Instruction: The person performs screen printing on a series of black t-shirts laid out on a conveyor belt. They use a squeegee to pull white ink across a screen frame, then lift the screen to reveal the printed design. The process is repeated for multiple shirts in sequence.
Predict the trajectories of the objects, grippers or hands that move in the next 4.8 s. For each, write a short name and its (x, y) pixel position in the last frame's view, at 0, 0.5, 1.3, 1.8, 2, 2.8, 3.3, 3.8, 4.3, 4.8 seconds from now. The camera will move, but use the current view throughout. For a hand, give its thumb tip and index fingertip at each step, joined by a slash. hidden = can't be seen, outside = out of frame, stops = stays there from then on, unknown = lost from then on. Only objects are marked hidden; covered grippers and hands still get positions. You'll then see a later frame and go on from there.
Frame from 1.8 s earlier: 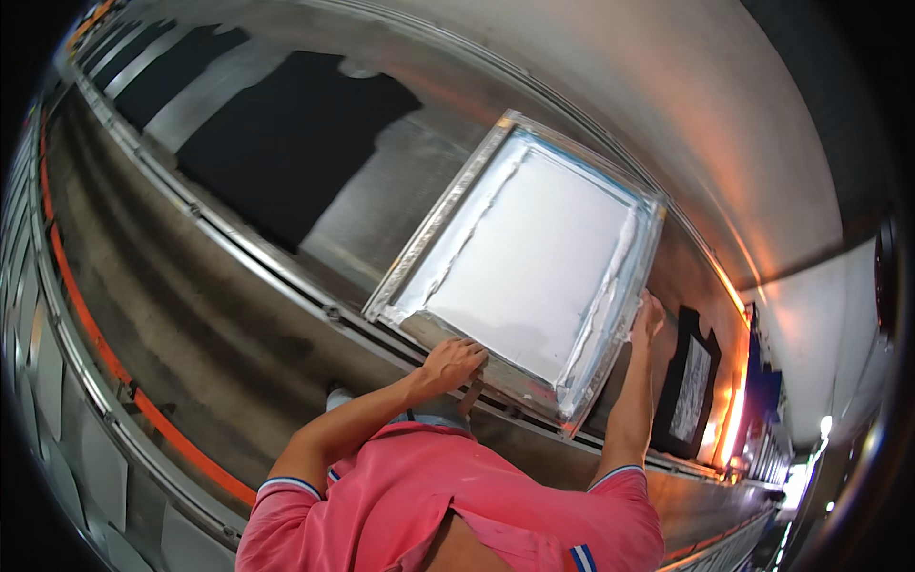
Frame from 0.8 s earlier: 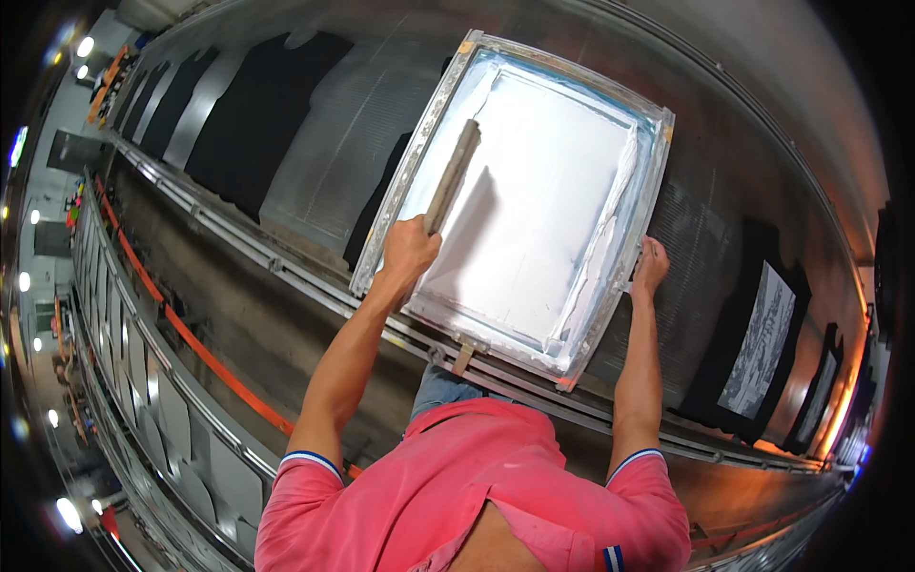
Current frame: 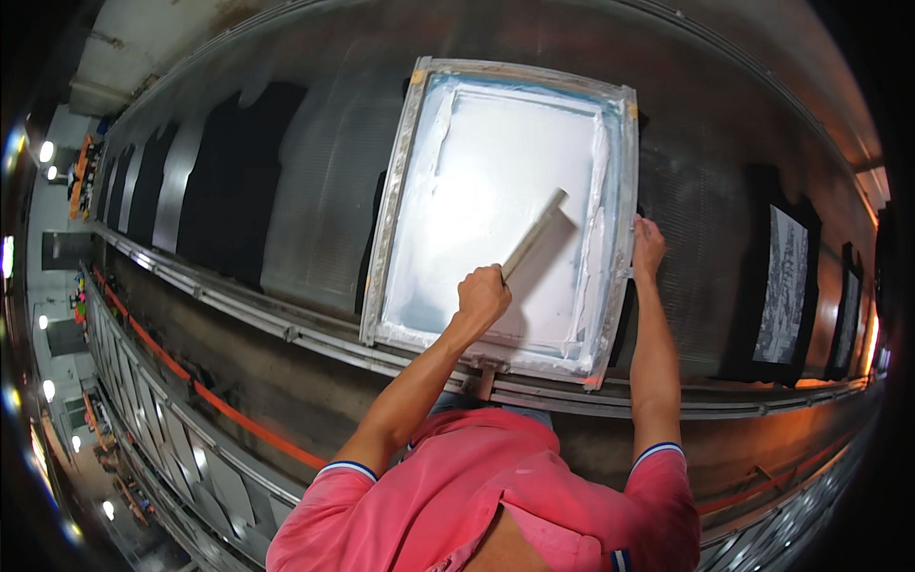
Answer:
metal screen printing frame: (506, 214) (470, 166) (470, 166) (470, 166) (470, 166) (470, 166) (470, 166) (483, 174) (487, 203) (517, 194)
wooden squeegee: (518, 255) (519, 121) (465, 277) (468, 264) (468, 250) (508, 157) (467, 301) (480, 274) (497, 142) (530, 156)
left hand: (496, 283)/(493, 283) (476, 121)/(476, 112) (406, 276)/(416, 262) (410, 261)/(411, 257) (409, 250)/(413, 246) (448, 158)/(458, 150) (409, 297)/(419, 285) (466, 274)/(463, 276) (487, 141)/(489, 131) (519, 154)/(521, 155)
right hand: (634, 217)/(639, 219) (571, 139)/(576, 136) (531, 286)/(524, 277) (517, 281)/(525, 276) (516, 269)/(532, 263) (572, 166)/(565, 157) (525, 313)/(521, 304) (605, 201)/(627, 194) (622, 239)/(628, 234) (651, 224)/(655, 221)

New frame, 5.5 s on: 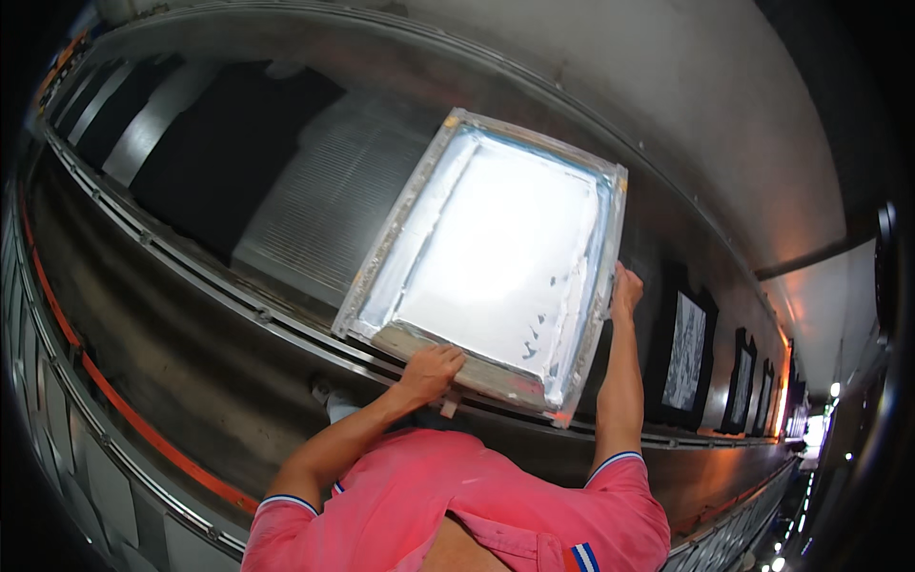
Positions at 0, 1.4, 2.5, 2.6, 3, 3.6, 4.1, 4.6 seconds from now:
metal screen printing frame: (493, 262) (334, 276) (405, 261) (373, 258) stops
wooden squeegee: (457, 368) (326, 332) (349, 293) (342, 290) (423, 185) (366, 295) (355, 385) (360, 346)
left hand: (451, 376)/(460, 360) (322, 319)/(324, 326) (337, 278)/(356, 286) (330, 277)/(343, 281) (369, 172)/(375, 165) (300, 270)/(316, 267) (287, 364)/(290, 358) (289, 339)/(294, 320)
right hand: (618, 262)/(615, 271) (489, 331)/(492, 331) (501, 304)/(502, 312) (470, 287)/(480, 289) (477, 207)/(483, 209) (434, 326)/(434, 321) (423, 415)/(424, 407) (418, 383)/(429, 369)

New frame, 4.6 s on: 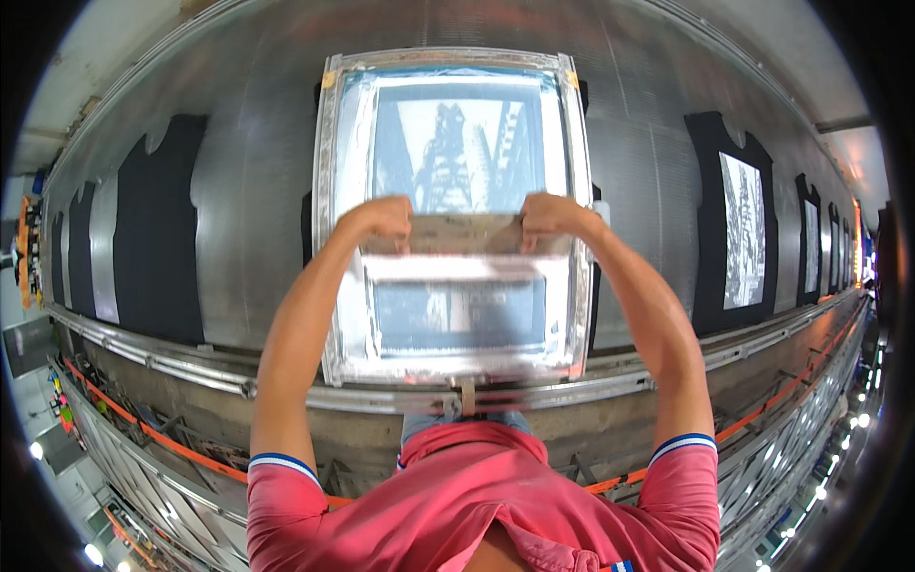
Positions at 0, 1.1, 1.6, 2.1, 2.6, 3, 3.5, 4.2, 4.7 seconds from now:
metal screen printing frame: (453, 212) (453, 212) (453, 212) (460, 146) (436, 126) (412, 169) (212, 312) (423, 174) (468, 165)
wooden squeegee: (463, 235) (456, 289) (472, 280) (456, 128) (441, 35) (391, 296) (243, 483) (422, 319) (477, 296)
left hand: (399, 251)/(398, 235) (390, 287)/(405, 274) (454, 279)/(450, 275) (426, 122)/(426, 123) (421, 33)/(427, 34) (377, 304)/(387, 277) (239, 489)/(241, 478) (406, 323)/(413, 310) (466, 306)/(468, 301)
right hand: (523, 251)/(529, 238) (526, 297)/(523, 289) (604, 205)/(613, 202) (610, 154)/(615, 150) (598, 133)/(602, 132) (579, 136)/(586, 136) (593, 190)/(606, 207) (608, 138)/(604, 140) (630, 149)/(624, 149)

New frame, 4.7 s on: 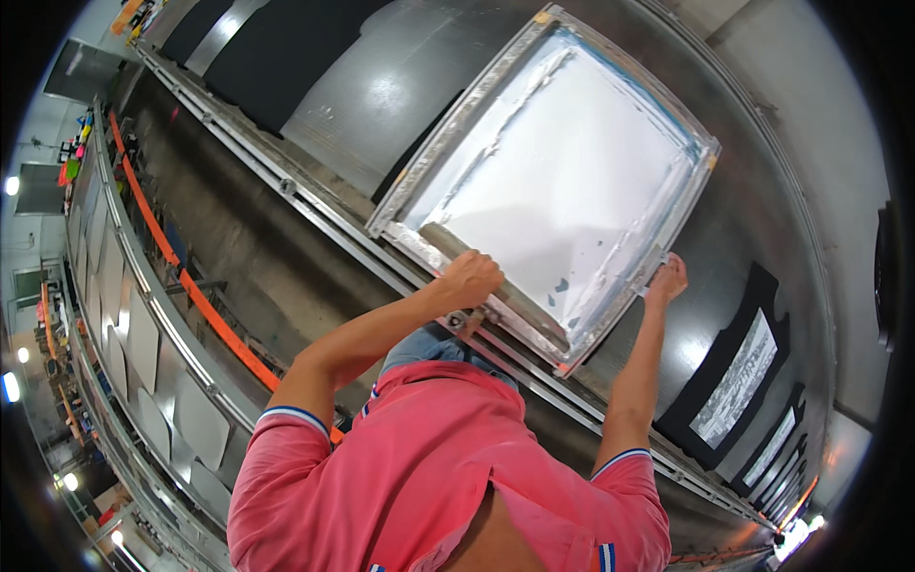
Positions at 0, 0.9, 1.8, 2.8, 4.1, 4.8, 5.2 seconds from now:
metal screen printing frame: (550, 186) (538, 172) (538, 172) (538, 172) (538, 172) (548, 172) (546, 192)
wooden squeegee: (495, 286) (542, 179) (366, 185) (521, 210) (486, 270) (504, 254) (521, 236)
left hand: (482, 288)/(485, 284) (524, 166)/(530, 172) (299, 142)/(309, 145) (465, 177)/(463, 169) (432, 242)/(449, 234) (495, 248)/(497, 246) (505, 226)/(507, 223)
right hand: (672, 256)/(668, 253) (584, 216)/(591, 207) (451, 253)/(448, 232) (564, 254)/(569, 253) (534, 309)/(533, 294) (643, 243)/(660, 246) (645, 260)/(650, 260)

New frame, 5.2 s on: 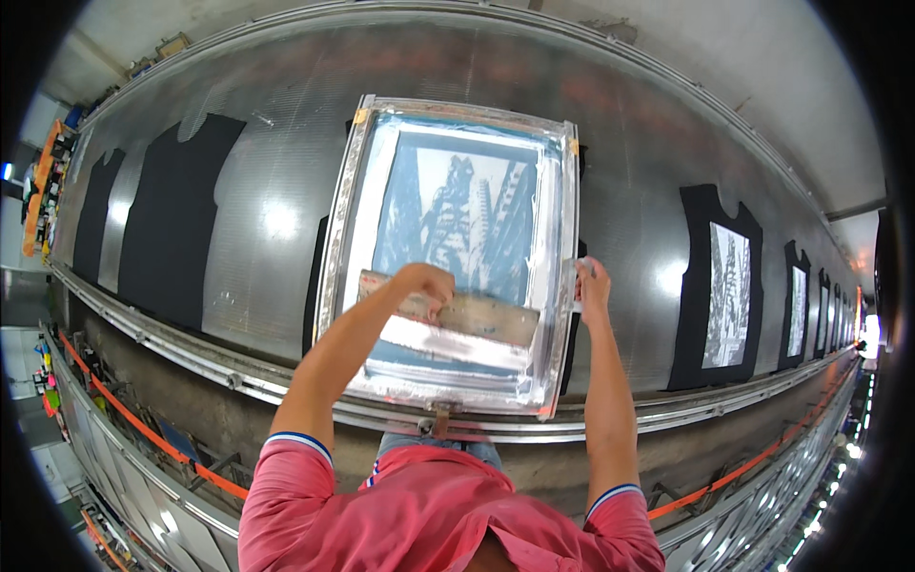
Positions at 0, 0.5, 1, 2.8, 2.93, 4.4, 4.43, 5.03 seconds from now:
metal screen printing frame: (452, 255) (462, 269) (473, 225) (396, 203) (401, 208) (422, 244) stops
wooden squeegee: (449, 312) (474, 130) (467, 253) (373, 313) (380, 318) (391, 132) (393, 151) (418, 430)
left hand: (429, 312)/(430, 307) (470, 127)/(471, 123) (456, 254)/(467, 246) (350, 312)/(354, 312) (361, 320)/(364, 318) (322, 133)/(337, 124) (326, 151)/(341, 142) (348, 417)/(352, 409)
right hand: (579, 263)/(583, 257) (598, 293)/(601, 288) (600, 216)/(606, 212) (524, 192)/(521, 192) (537, 199)/(535, 198) (460, 137)/(455, 131) (463, 157)/(458, 150) (489, 430)/(487, 421)

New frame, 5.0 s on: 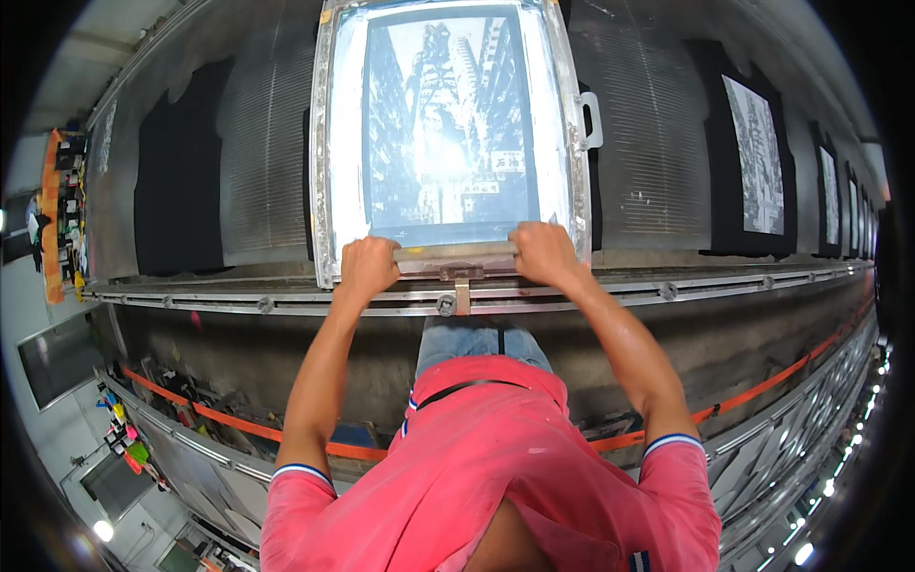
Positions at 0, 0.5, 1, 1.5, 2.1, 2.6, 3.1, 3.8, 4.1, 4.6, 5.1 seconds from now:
metal screen printing frame: (449, 132) (449, 132) (449, 132) (449, 132) (449, 132) (468, 32) outside (732, 97) (794, 312) (767, 333) (759, 234)
wooden squeegee: (455, 256) (461, 73) outside (412, 82) (508, 206) (464, 57) outside (734, 189) (735, 412) (713, 413) (693, 353)
left hand: (386, 255)/(389, 247) (387, 94)/(380, 90) outside (366, 91)/(376, 82) (488, 209)/(484, 205) (433, 56)/(434, 63) outside (718, 184)/(733, 167) (723, 420)/(742, 404) (704, 419)/(716, 408) (683, 378)/(691, 361)
right hand: (524, 248)/(521, 241) (534, 81)/(537, 79) outside (456, 78)/(452, 75) (583, 157)/(582, 144) (593, 27)/(599, 25) outside (831, 165)/(827, 165) (834, 288)/(831, 283) (822, 290)/(819, 281) (779, 210)/(777, 202)

